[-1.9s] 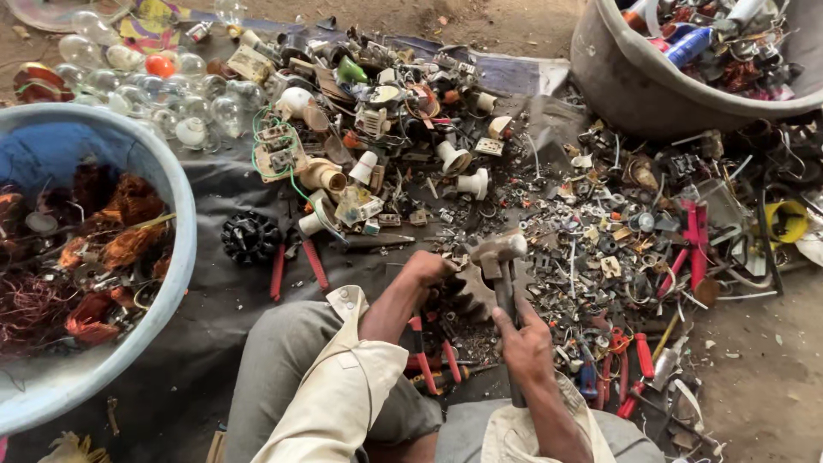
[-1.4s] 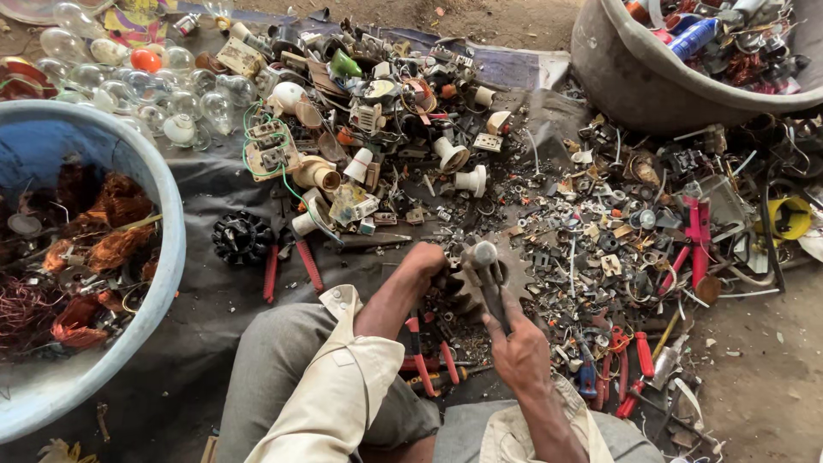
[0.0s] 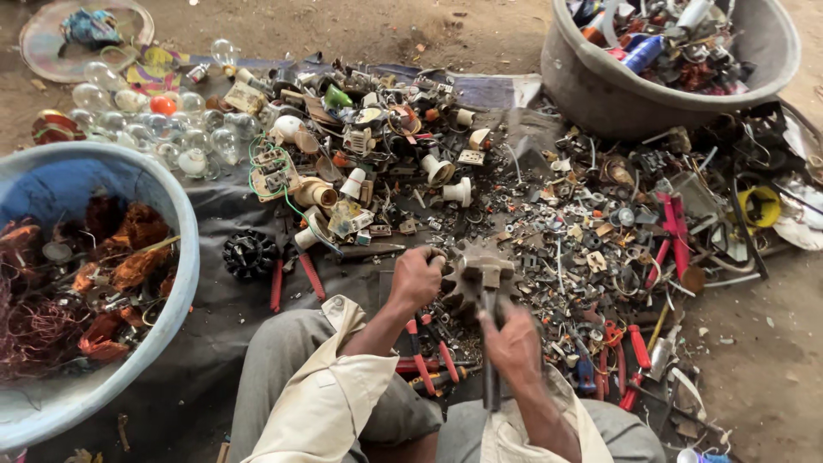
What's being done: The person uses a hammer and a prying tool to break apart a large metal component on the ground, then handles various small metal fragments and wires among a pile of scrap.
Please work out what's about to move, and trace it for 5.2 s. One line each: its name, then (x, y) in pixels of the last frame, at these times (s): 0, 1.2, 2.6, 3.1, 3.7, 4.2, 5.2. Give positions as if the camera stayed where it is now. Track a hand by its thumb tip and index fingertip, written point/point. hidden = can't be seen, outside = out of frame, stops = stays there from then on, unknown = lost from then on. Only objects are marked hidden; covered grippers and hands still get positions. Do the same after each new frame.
small dark metal component: (441, 262) hidden (457, 276) stops
left hand: (443, 256)/(444, 257) (391, 218)/(392, 206) (449, 274)/(456, 269) stops
right hand: (484, 311)/(501, 298) (469, 304)/(480, 290) (468, 287)/(458, 292) (470, 286)/(461, 287) (473, 283)/(468, 284) (473, 282)/(464, 286) (462, 290)/(455, 290)

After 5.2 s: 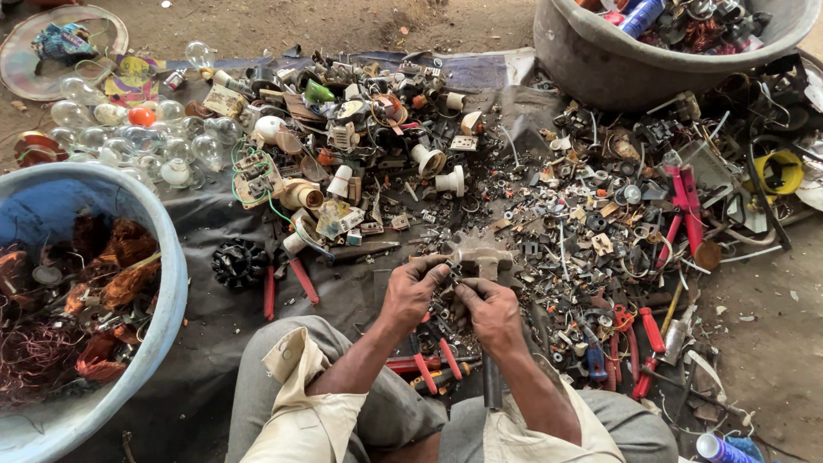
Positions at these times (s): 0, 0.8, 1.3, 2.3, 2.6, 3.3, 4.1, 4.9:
small dark metal component: (454, 273) (445, 292) (448, 289) (447, 288) (447, 288) (444, 284) (421, 277) (364, 285)
left hand: (445, 267)/(449, 261) (446, 278)/(433, 284) (444, 276)/(431, 287) (442, 273)/(430, 284) (442, 272)/(430, 282) (440, 268)/(429, 280) (425, 254)/(431, 266) (354, 266)/(360, 269)
right hand: (459, 287)/(452, 287) (449, 305)/(448, 317) (454, 308)/(453, 301) (451, 298)/(448, 295) (450, 296)/(446, 296) (450, 294)/(448, 287) (482, 279)/(469, 276) (435, 307)/(428, 299)

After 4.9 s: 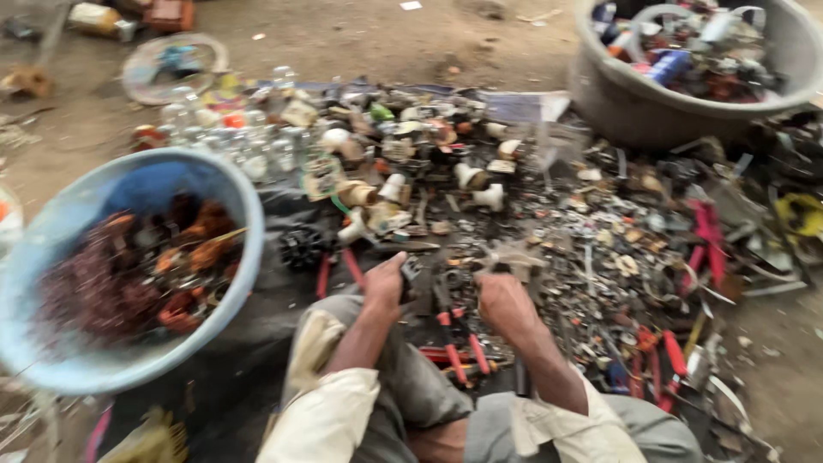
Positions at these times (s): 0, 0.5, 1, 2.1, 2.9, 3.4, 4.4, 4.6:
metal hammer: (517, 304) (517, 304) (542, 317) (533, 306) (542, 300) stops
left hand: (401, 255)/(407, 259) (411, 244)/(423, 252) (320, 264)/(312, 262) (454, 170)/(450, 176) (497, 293)/(498, 293) (477, 260)/(472, 257) (587, 427)/(584, 419) (591, 429)/(587, 422)
right hand: (475, 290)/(469, 284) (464, 276)/(468, 262) (531, 331)/(550, 328) (520, 306)/(541, 306) (519, 298)/(525, 274) (552, 305)/(550, 297) outside outside

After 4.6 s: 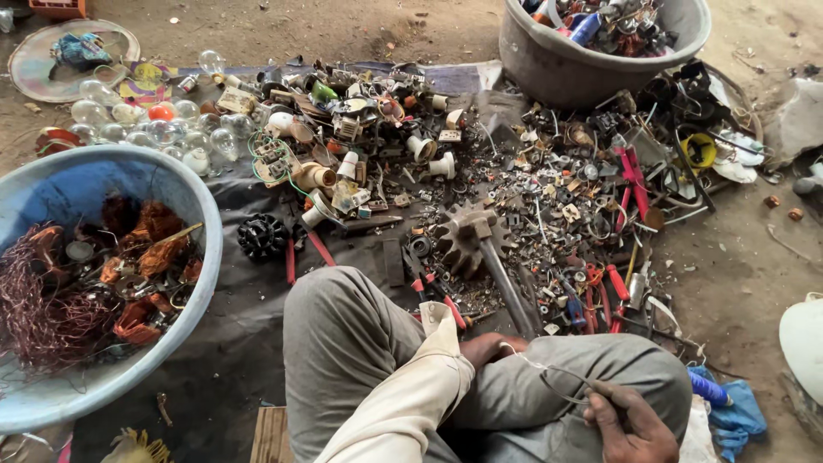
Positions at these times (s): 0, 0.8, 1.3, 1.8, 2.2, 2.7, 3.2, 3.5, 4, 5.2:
thin bent grey wire: (550, 374) (549, 373) (553, 365) (550, 345) (460, 236) (434, 199) hidden hidden hidden hidden
left hand: (548, 362)/(544, 357) (555, 364)/(548, 361) (559, 361)/(550, 360) (534, 351)/(522, 350) (416, 248)/(410, 252) (356, 190)/(355, 188) (361, 203)/(361, 201) (365, 204)/(365, 202) (368, 200)/(371, 199) (376, 199)/(378, 199)
right hand: (596, 398)/(597, 385) (594, 395)/(598, 384) (596, 389)/(599, 377) (588, 361)/(589, 348) (479, 253)/(482, 247) (448, 215)/(446, 214) (339, 215)/(330, 188) (375, 145)/(374, 140) (372, 132)/(371, 133) (541, 188)/(532, 186)

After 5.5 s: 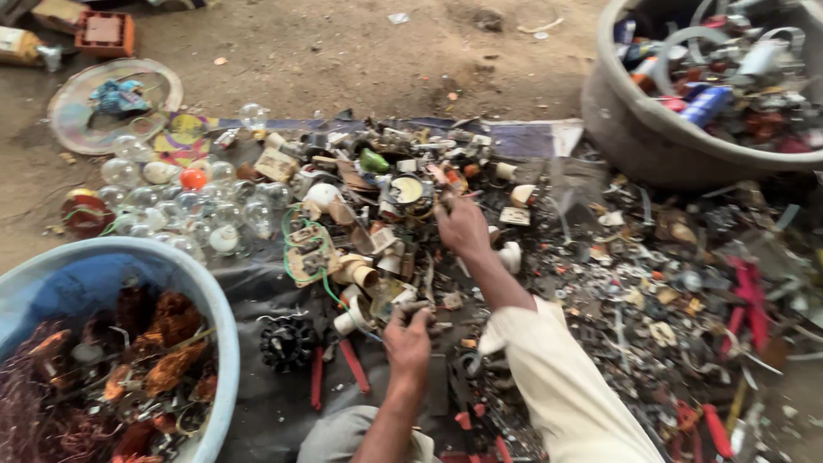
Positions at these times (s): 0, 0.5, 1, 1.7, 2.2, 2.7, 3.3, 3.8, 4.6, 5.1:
yellowish spoked ring: hidden hidden hidden hidden (453, 287) (516, 348) hidden hidden hidden hidden
pink strap with metal fitting: (440, 177) (440, 177) (440, 177) (440, 177) (440, 177) (440, 177) (440, 177) (432, 191) (461, 302) (473, 338)
left hand: (424, 307)/(426, 304) (405, 305)/(420, 309) (409, 305)/(420, 318) (418, 311)/(418, 312) (425, 303)/(432, 305) (460, 318)/(464, 317) (453, 317)/(458, 320) (451, 311)/(454, 320) (437, 304)/(442, 307) (479, 332)/(481, 321)
right hand: (437, 208)/(442, 201) (438, 319)/(431, 315) (444, 198)/(444, 203) (443, 200)/(453, 198) (466, 293)/(462, 291) (523, 339)/(522, 317) (611, 260)/(632, 260) (438, 195)/(437, 190) (470, 346)/(464, 336) (506, 410)/(509, 378)

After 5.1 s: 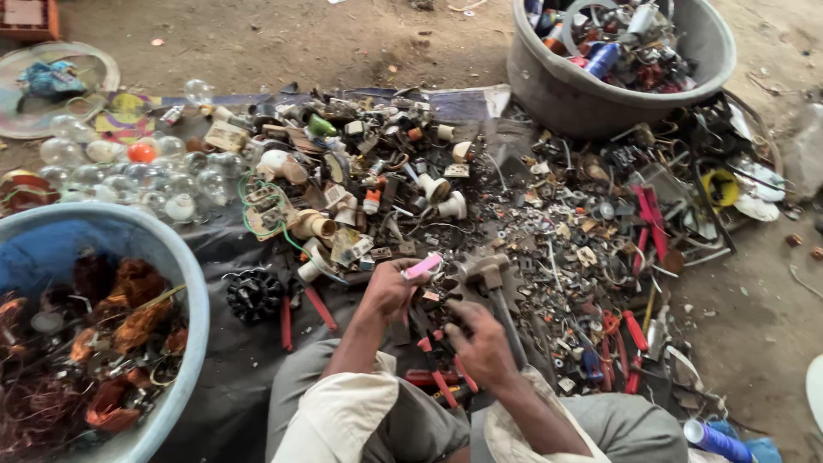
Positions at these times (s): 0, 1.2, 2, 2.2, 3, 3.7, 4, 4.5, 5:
pink strap with metal fitting: (419, 270) (374, 248) (404, 270) (405, 270) (411, 279) (413, 282) (417, 284) (415, 277) (417, 270)
flat dark metal prying tool: (398, 314) (398, 314) (419, 309) (418, 310) (441, 284) (440, 284) (440, 289) (436, 287) (443, 293)
left hand: (428, 274)/(430, 266) (375, 240)/(382, 241) (397, 260)/(410, 248) (402, 270)/(414, 247) (411, 276)/(418, 260) (414, 281)/(420, 266) (415, 284)/(428, 277) (415, 274)/(420, 265) (413, 265)/(417, 253)
right hand: (450, 325)/(451, 299) (457, 344)/(458, 337) (412, 342)/(417, 334) (410, 340)/(416, 339) (450, 300)/(447, 288) (446, 301)/(446, 291) (445, 304)/(448, 299) (434, 297)/(432, 296) (439, 286)/(434, 293)

